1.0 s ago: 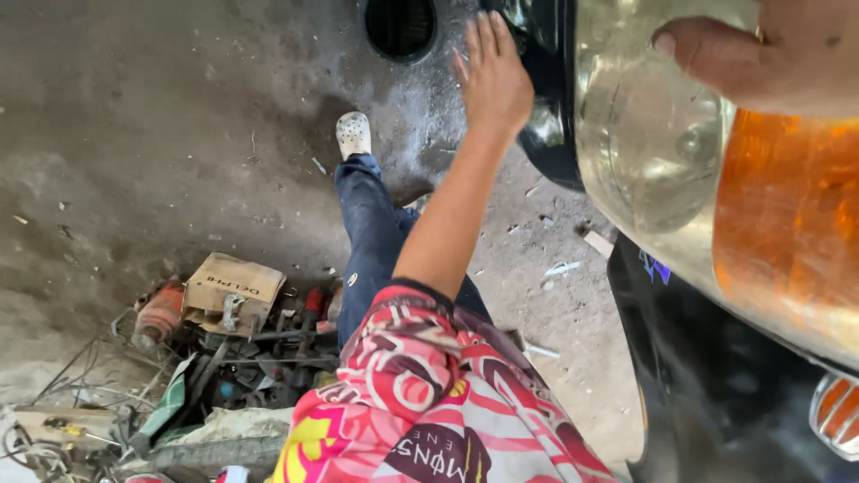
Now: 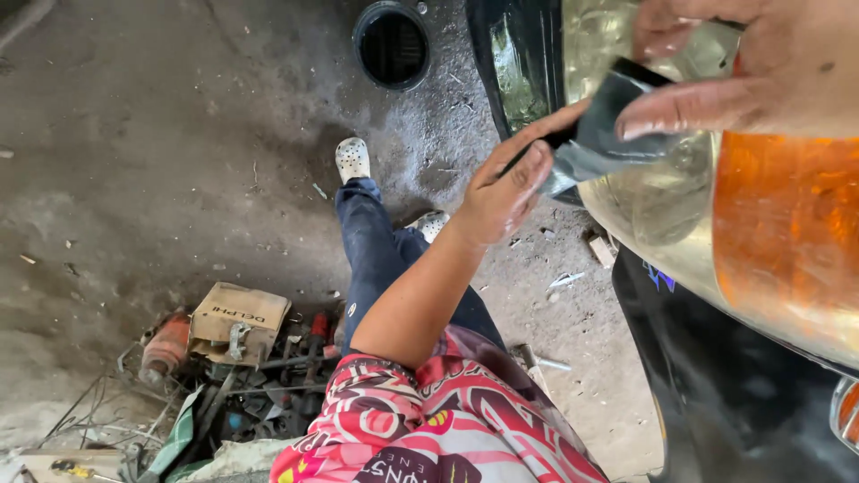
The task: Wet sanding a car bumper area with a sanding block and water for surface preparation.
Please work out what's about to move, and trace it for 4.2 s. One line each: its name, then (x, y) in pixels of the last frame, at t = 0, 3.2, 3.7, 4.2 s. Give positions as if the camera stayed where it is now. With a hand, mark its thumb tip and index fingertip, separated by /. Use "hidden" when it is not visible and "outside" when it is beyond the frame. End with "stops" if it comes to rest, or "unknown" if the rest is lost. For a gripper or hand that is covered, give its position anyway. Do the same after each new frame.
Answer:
left hand: (524, 145)/(560, 106) (543, 125)/(541, 83) (535, 102)/(517, 61) (551, 144)/(547, 102)

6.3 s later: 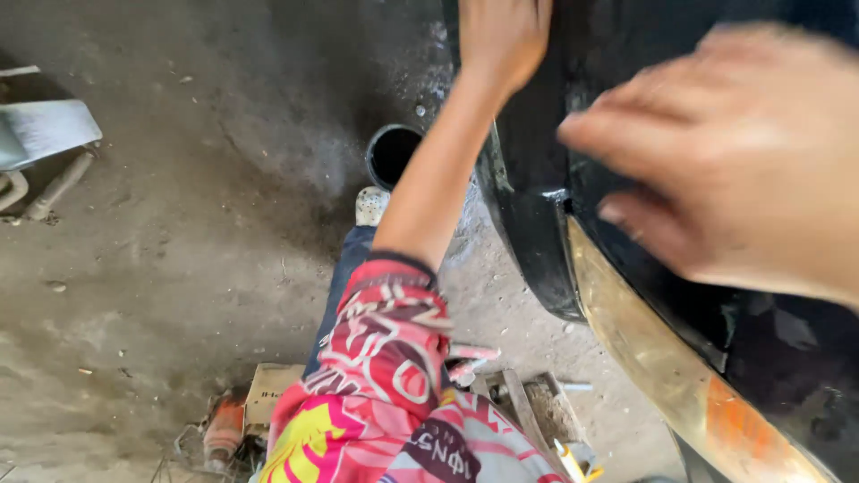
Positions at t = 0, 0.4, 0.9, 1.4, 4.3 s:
left hand: (547, 2)/(535, 2) outside outside (562, 48)/outside (547, 91)/(547, 53)
right hand: (626, 211)/(582, 128) (582, 257)/(539, 189) (584, 215)/(568, 130) (579, 203)/(566, 126) (578, 185)/(551, 108)

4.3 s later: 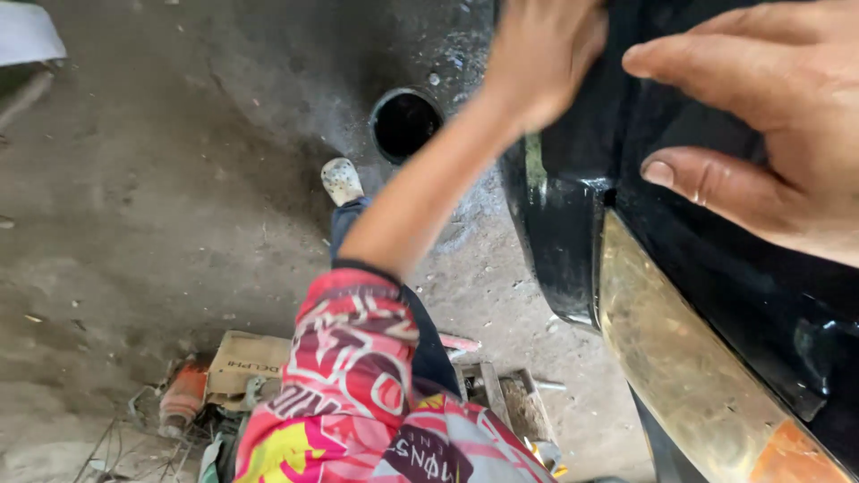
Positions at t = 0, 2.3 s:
right hand: (653, 168)/(639, 56) (666, 198)/(651, 78)

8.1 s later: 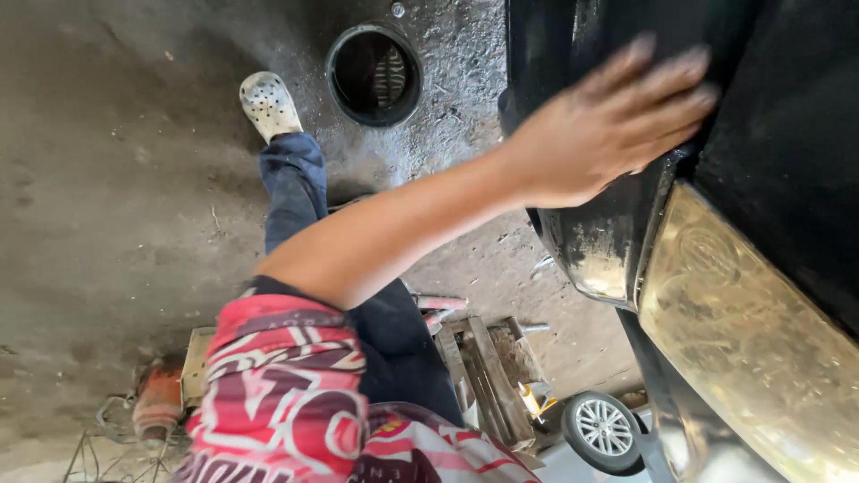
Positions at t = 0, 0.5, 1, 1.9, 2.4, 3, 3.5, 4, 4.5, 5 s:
dark green sandpaper sanding block: hidden (593, 138) (349, 135) (284, 128) (370, 100) (355, 140) (334, 151) (422, 179) (491, 264) (558, 140)
left hand: (662, 140)/(720, 106) (618, 111)/(663, 41) (355, 142)/(361, 112) (280, 133)/(278, 121) (361, 110)/(370, 113) (358, 145)/(362, 139) (340, 157)/(344, 142) (429, 147)/(443, 111) (557, 192)/(642, 139) outside

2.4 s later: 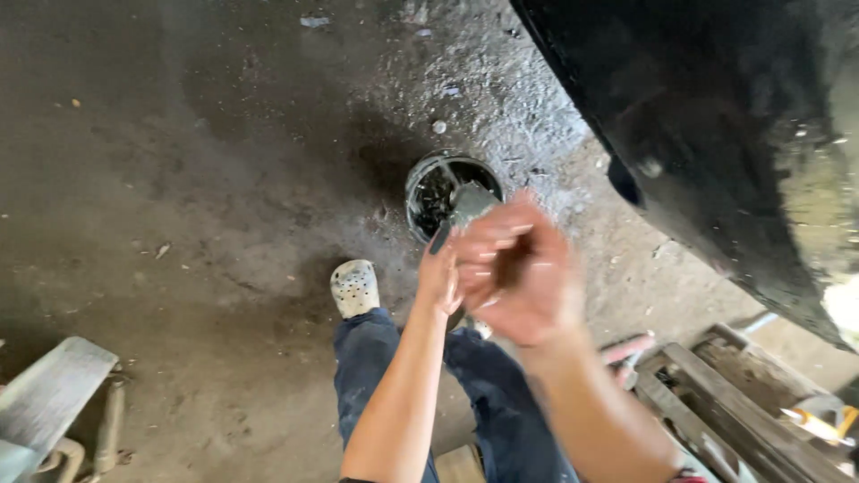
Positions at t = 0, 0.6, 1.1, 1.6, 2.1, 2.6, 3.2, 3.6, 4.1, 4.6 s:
dark green sandpaper sanding block: (459, 215) (463, 255) (452, 282) (582, 304) (750, 382) (796, 213) outside outside outside hidden
left hand: (456, 231)/(464, 225) (469, 260)/(468, 248) (461, 286)/(456, 268) (579, 279)/(574, 233) (820, 264)/outside outside unknown
right hand: (522, 201)/(530, 237) (697, 267)/(677, 221) (622, 153)/(576, 82) (573, 320)/(579, 284) (768, 427)/(740, 352) outside outside outside outside unknown

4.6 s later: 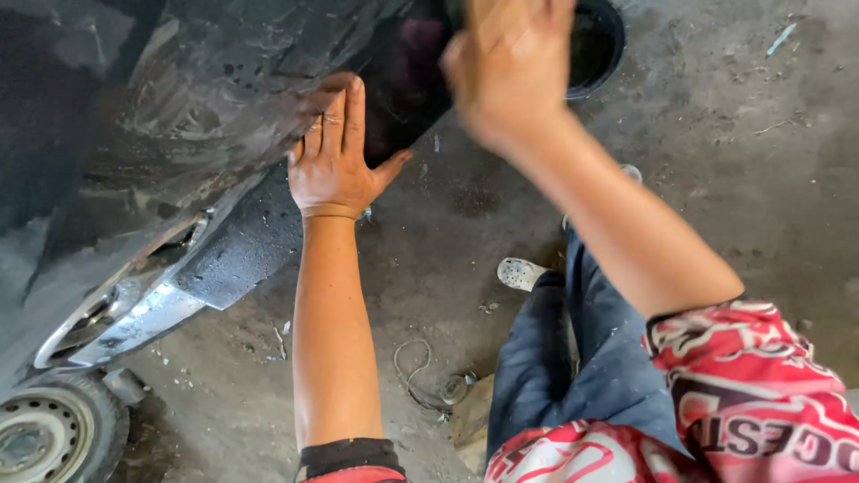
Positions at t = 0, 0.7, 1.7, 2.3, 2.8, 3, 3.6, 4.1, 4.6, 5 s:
dark green sandpaper sanding block: hidden hidden (482, 64) (550, 66) (613, 67) (586, 64) (501, 144) (545, 133) (502, 79) (456, 77)
left hand: (408, 150)/(353, 83) (405, 158)/(350, 95) (408, 155)/(351, 93) (406, 156)/(346, 92) (401, 159)/(341, 99) (399, 150)/(337, 91) (391, 138)/(371, 88) (475, 67)/(472, 11) (450, 64)/(475, 4) (451, 58)/outside

